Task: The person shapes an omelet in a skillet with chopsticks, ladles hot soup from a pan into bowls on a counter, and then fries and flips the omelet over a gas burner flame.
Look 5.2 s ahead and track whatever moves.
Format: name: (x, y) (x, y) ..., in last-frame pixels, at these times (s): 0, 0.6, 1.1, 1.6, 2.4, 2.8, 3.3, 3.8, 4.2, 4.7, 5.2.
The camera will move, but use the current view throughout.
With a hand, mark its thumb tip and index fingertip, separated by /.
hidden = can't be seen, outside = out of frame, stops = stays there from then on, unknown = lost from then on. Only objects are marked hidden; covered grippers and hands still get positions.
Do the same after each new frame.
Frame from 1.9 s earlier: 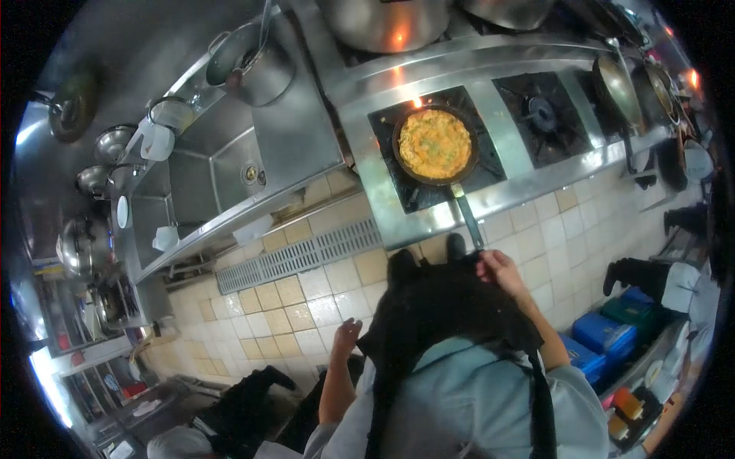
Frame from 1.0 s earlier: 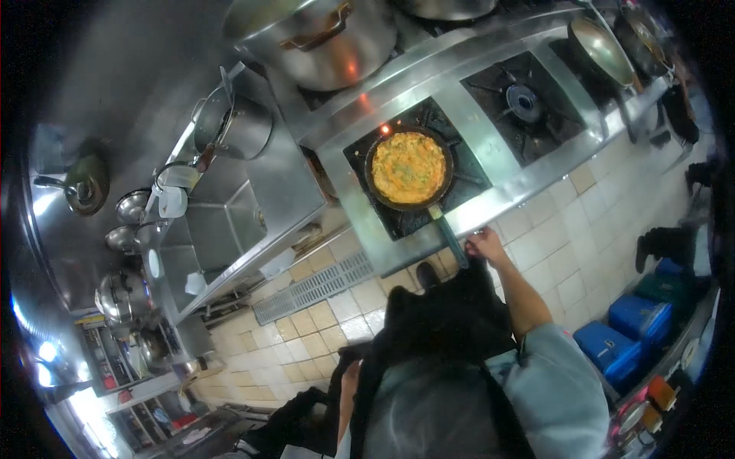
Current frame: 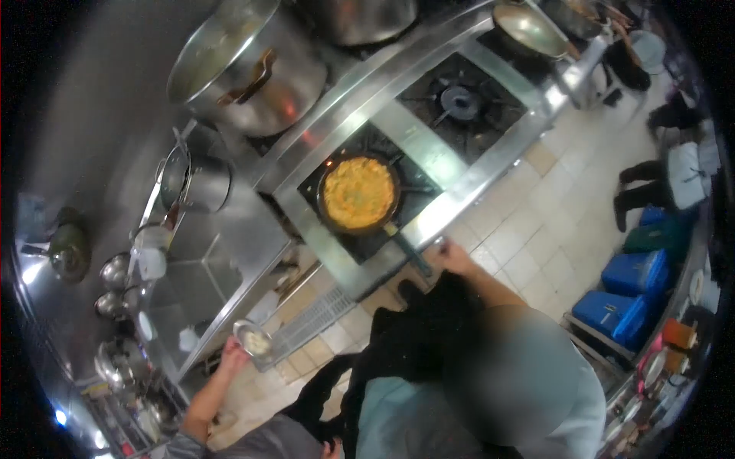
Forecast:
black skillet with dark handle: (358, 194) (358, 194) (357, 194) (360, 197) (356, 203) (355, 199) (365, 170) (352, 93) (386, 181) (353, 187) (357, 194)
round yellow omelet: (358, 192) (358, 192) (358, 193) (365, 200) (357, 203) (349, 194) (364, 170) (359, 65) (382, 182) (352, 185) (356, 193)
left hand: (248, 348)/(247, 339) (369, 359)/(367, 359) (366, 365)/(365, 364) (366, 383)/(364, 381) (362, 378)/(358, 376) (351, 374)/(347, 370) (346, 370)/(342, 367) (331, 373)/(329, 369) (345, 381)/(342, 377) (343, 389)/(338, 386) (346, 387)/(344, 383)
right hand: (432, 258)/(441, 241) (509, 320)/(503, 313) (401, 255)/(399, 261) (402, 259)/(401, 266) (398, 261)/(398, 273) (404, 271)/(408, 280) (397, 242)/(397, 249) (379, 187)/(381, 203) (419, 260)/(423, 272) (388, 252)/(391, 259) (398, 250)/(394, 258)

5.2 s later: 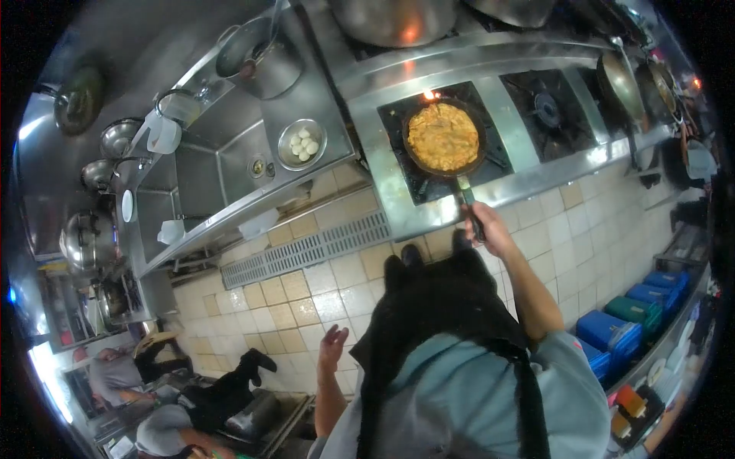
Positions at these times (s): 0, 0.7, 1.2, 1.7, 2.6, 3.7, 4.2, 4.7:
left hand: (344, 331)/(338, 326) (347, 315)/(342, 313) (366, 331)/(364, 323) (404, 298)/(407, 279) (653, 269)/(646, 241) (696, 141)/(684, 123) (712, 182)/(699, 171) (696, 191)/(682, 184)
right hand: (478, 203)/(466, 209) (496, 257)/(491, 262) (502, 256)/(501, 263) (517, 281)/(515, 282) (646, 272)/(642, 271) unknown

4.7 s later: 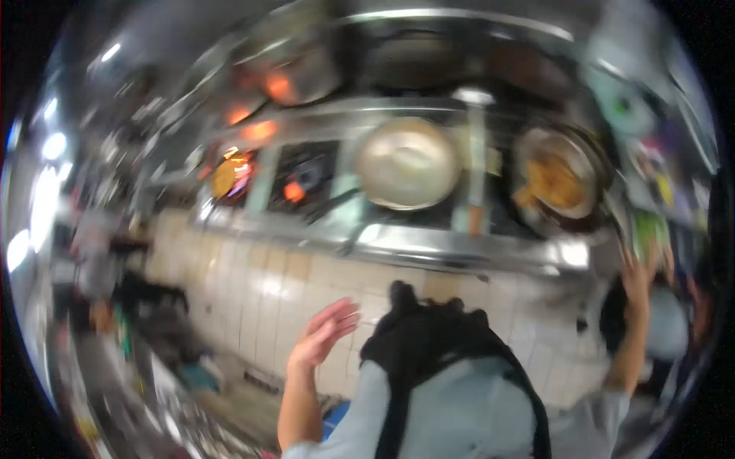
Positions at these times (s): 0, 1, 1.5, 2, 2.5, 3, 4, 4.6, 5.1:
mesh strainer with wooden handle: hidden (583, 156) (569, 156) (556, 162) stops
left hand: (333, 323)/(349, 302) (324, 292)/(333, 288) (329, 390)/(333, 389) (276, 392)/(284, 392) (214, 361)/(220, 362) (276, 376)/(282, 380) (172, 283)/(175, 283) (180, 281)/(183, 280) (174, 277)/(177, 274)
right hand: (630, 264)/(633, 250) (553, 296)/(547, 289) (554, 292)/(539, 276) (324, 323)/(328, 317) (285, 319)/(290, 311) (229, 259)/(233, 257) (213, 242)/(218, 244) (201, 217)/(201, 221) (199, 213)/(199, 215)

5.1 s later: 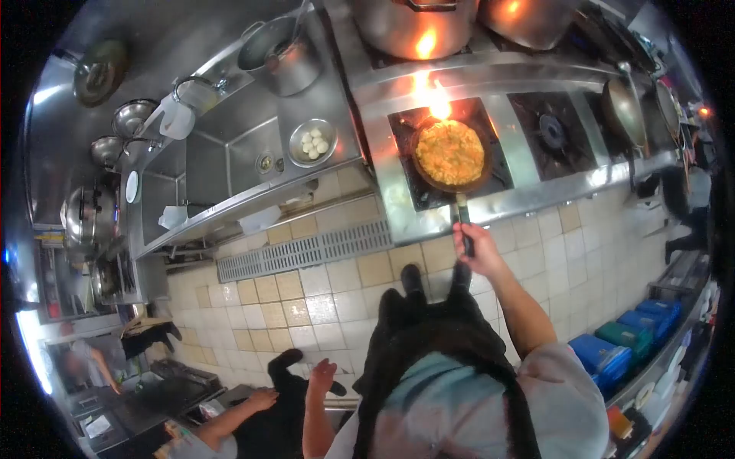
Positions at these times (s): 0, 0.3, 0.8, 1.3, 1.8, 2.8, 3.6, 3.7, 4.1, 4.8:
black skillet with dark handle: (450, 155) (452, 157) (464, 164) (449, 157) (449, 157) (452, 161) (454, 159) (454, 158) (454, 159) (520, 183)
round yellow omelet: (450, 153) (453, 154) (463, 163) (449, 155) (449, 155) (448, 156) (453, 157) (454, 157) (454, 159) (516, 180)
left hand: (334, 369)/(331, 362) (338, 366)/(330, 358) (337, 346)/(331, 340) (344, 364)/(342, 361) (352, 344)/(348, 341) (337, 341)/(330, 335) (339, 351)/(332, 346) (339, 351)/(331, 346) (342, 352)/(335, 346) (362, 329)/(360, 319)
right hand: (465, 220)/(459, 225) (470, 218)/(466, 229) (483, 225)/(482, 237) (499, 240)/(483, 251) (487, 242)/(479, 246) (484, 244)/(483, 256) (471, 228)/(466, 236) (470, 226)/(465, 236) (472, 225)/(469, 237) (527, 265)/(524, 274)

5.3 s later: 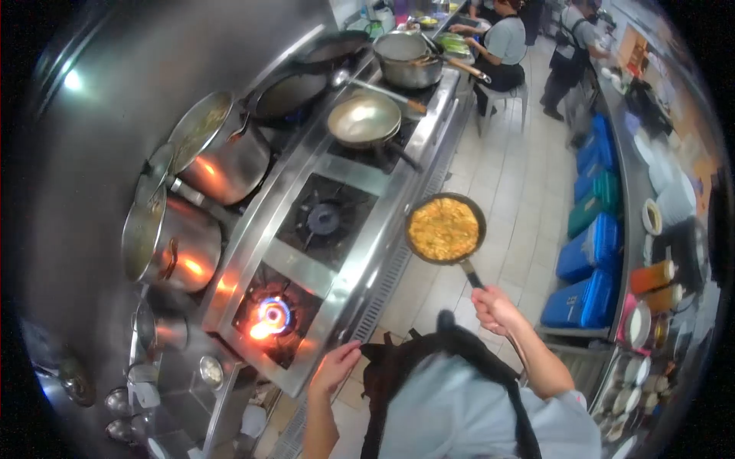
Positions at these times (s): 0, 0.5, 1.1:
black skillet with dark handle: (446, 228) (485, 106) (456, 34)
round yellow omelet: (443, 228) (483, 107) (455, 35)
left hand: (358, 351)/(358, 343) (444, 193)/(442, 195) (466, 81)/(462, 92)
right hand: (474, 289)/(478, 298) (521, 144)/(524, 152) (485, 50)/(487, 54)

